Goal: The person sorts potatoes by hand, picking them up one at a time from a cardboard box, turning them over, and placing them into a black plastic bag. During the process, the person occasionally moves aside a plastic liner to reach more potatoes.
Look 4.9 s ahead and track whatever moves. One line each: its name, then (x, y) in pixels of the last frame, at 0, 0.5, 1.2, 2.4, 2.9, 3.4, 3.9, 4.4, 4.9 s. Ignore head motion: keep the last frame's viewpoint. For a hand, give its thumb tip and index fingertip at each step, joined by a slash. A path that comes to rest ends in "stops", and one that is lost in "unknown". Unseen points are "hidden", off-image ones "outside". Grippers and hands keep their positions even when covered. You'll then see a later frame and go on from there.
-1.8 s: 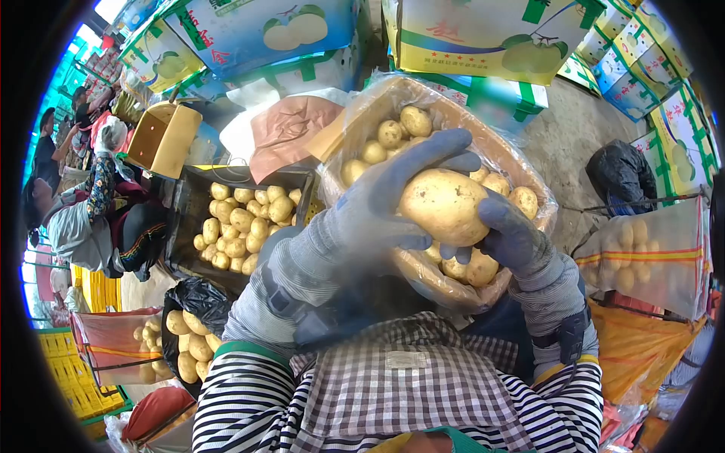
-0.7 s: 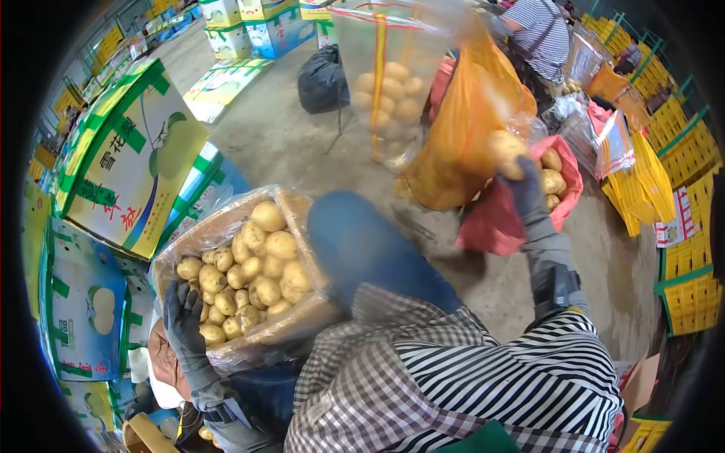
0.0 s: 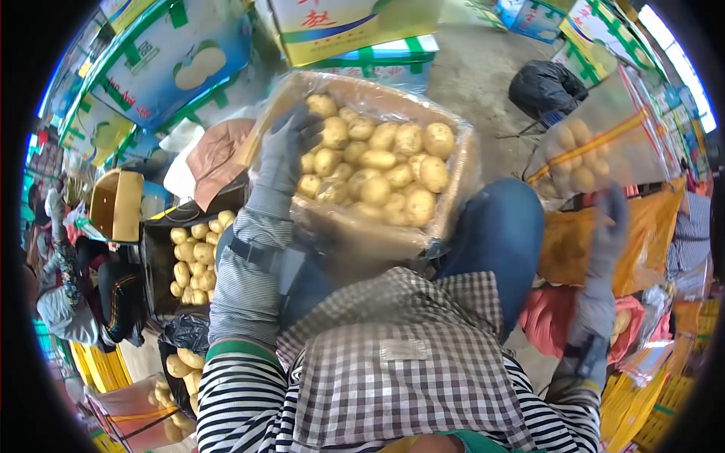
speckled yellow potato: (433, 173) (387, 150) (371, 129) (362, 124) (366, 127) (373, 133) (370, 134) (647, 205) hidden
left hand: (297, 115)/(305, 105) (289, 106)/(304, 100) (346, 125)/(350, 110) (346, 142)/(345, 98) (335, 117)/(352, 134) (354, 133)/(356, 121) (352, 145)/(355, 119) (313, 110)/(325, 104) (299, 115)/(305, 108)
right hand: (600, 201)/(610, 184) (376, 145)/(384, 135) (397, 102)/(364, 129) (371, 147)/(371, 94) (368, 140)/(368, 107) (375, 140)/(375, 108) (374, 143)/(365, 109) (660, 214)/(657, 202) (650, 75)/(660, 74)

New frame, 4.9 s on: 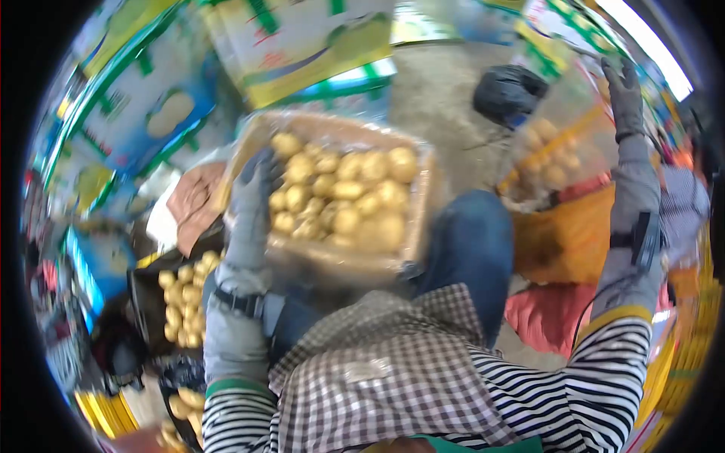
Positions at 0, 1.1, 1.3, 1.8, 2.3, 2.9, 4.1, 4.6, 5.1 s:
large long potato with dark patches: (387, 232) (342, 184) (328, 168) (329, 172) (317, 178) (320, 174) (331, 180) (324, 194) (449, 97)
left hand: (264, 160)/(270, 151) (302, 194)/(301, 155) (298, 185)/(290, 135) (289, 178)/(292, 142) (281, 167)/(275, 136) (283, 191)/(285, 139) (272, 168)/(283, 141) (293, 187)/(290, 154) (276, 161)/(287, 152)
right hand: (603, 62)/(615, 57) (332, 197)/(317, 149) (336, 129)/(312, 152) (325, 162)/(317, 134) (304, 195)/(310, 137) (313, 195)/(314, 126) (315, 196)/(308, 148) (306, 214)/(291, 159) (468, 97)/(478, 74)

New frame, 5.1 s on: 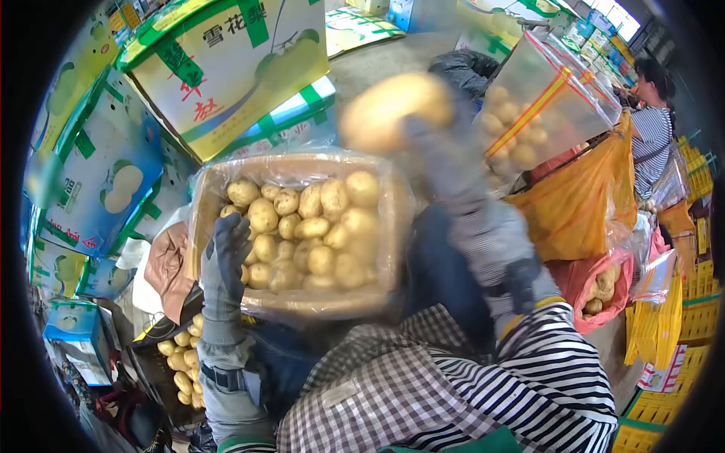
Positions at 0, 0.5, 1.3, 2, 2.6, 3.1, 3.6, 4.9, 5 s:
medium yellow potato: (360, 223) (360, 223) (333, 226) hidden hidden hidden hidden hidden hidden
large blemished oval potato: (362, 188) (362, 188) (362, 188) (362, 188) (355, 199) (251, 225) (266, 223) outside outside
left hand: (225, 232)/(236, 216) (217, 219)/(223, 213) (197, 236)/(201, 228) (212, 217)/(216, 207) (213, 224)/(218, 217) (250, 248)/(219, 207) (231, 212)/(237, 210) outside outside
right hand: (413, 119)/(420, 82) (466, 70)/(458, 47) (326, 242)/(345, 206) (471, 67)/(470, 43) (347, 221)/(347, 183) (257, 243)/(243, 191) (258, 205)/(256, 215) (276, 254)/(260, 251) (277, 253)/(266, 246)

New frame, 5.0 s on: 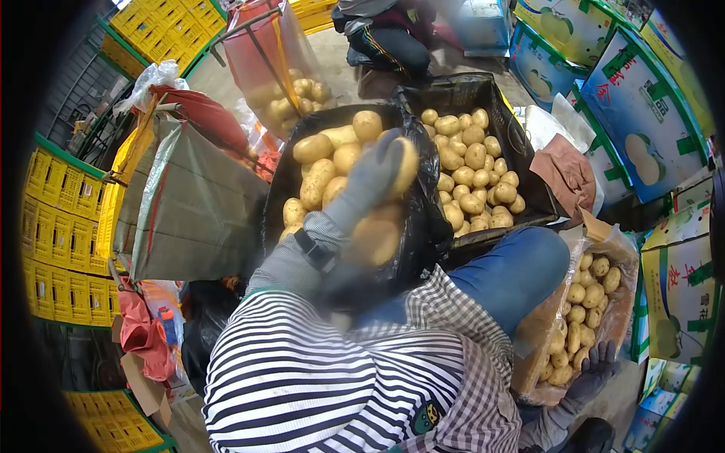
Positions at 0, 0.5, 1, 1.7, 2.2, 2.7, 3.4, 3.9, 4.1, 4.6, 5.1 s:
large blemished oval potato: (401, 165) (396, 179) (391, 191) stops
round potato with a dark spot: hidden hidden (558, 343) (623, 346) (618, 351) (624, 349) (464, 220) (576, 328) (592, 364) (496, 245) (326, 257)
left hand: (402, 156)/(398, 141) (472, 140)/(463, 124) (634, 301)/(632, 295) (637, 331)/(633, 329) (636, 337)/(631, 334) (630, 353)/(641, 347) (468, 221)/(483, 191) (580, 315)/(603, 300) (598, 346)/(617, 335) (497, 246)/(522, 221) (347, 258)/(338, 261)
right hand: (616, 365)/(611, 343) (599, 352)/(597, 339) (551, 350)/(568, 346) (616, 354)/(630, 342) (624, 365)/(618, 336) (629, 361)/(620, 335) (591, 334)/(575, 320) (557, 373)/(599, 327) (594, 370)/(616, 351) (572, 376)/(575, 364) (572, 363)/(572, 351)

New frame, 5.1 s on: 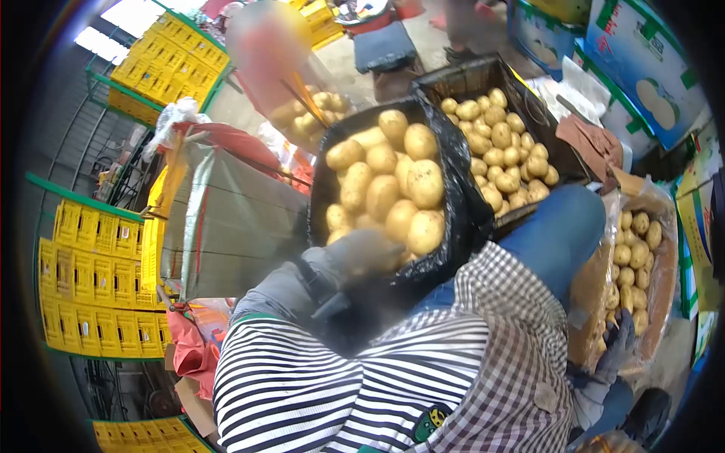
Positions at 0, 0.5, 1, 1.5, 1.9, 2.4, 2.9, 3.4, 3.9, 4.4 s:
small yellow potato: hidden hidden hidden (382, 242) (480, 154) hidden hidden hidden hidden hidden
round dirt-marked potato: hidden hidden hidden hidden hidden hidden (628, 256) (685, 269) (687, 291) hidden
left hand: (395, 250)/(387, 254) (448, 179)/(445, 172) (676, 229)/(668, 219) (393, 258)/(373, 233) (489, 171)/(476, 144) (528, 180)/(526, 178) (702, 204)/(702, 209) (687, 261)/(685, 258) (690, 287)/(695, 279) (687, 202)/(685, 210)
right hand: (627, 324)/(626, 312) (634, 335)/(633, 323) (617, 327)/(616, 321) (620, 307)/(613, 299) (619, 325)/(614, 319) (615, 310)/(614, 306) (631, 249)/(634, 256) (689, 277)/(689, 263) (674, 311)/(693, 287) unknown

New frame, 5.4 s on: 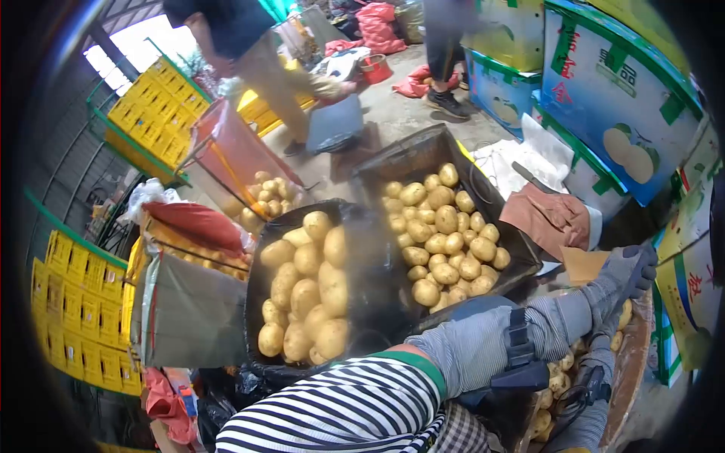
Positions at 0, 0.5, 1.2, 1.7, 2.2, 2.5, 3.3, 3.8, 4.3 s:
scuffed oval potato: hidden (628, 407) (628, 419) (614, 421) (623, 423) (615, 415) (627, 416) (617, 417) (613, 417)
left hand: (642, 246)/(646, 255) (648, 383)/(656, 361) (624, 424)/(643, 394) (616, 410)/(625, 396) (632, 416)/(641, 395) (628, 398)/(634, 378) (638, 412)/(635, 399) (642, 385)/(640, 379) (632, 409)/(644, 388)
right hand: (605, 300)/(608, 298) (615, 423)/(622, 404) (632, 424)/(643, 397) (592, 432)/(636, 416) (605, 436)/(632, 398) (641, 416)/(625, 395) (636, 423)/(629, 401) (613, 423)/(632, 396) (634, 413)/(620, 397)

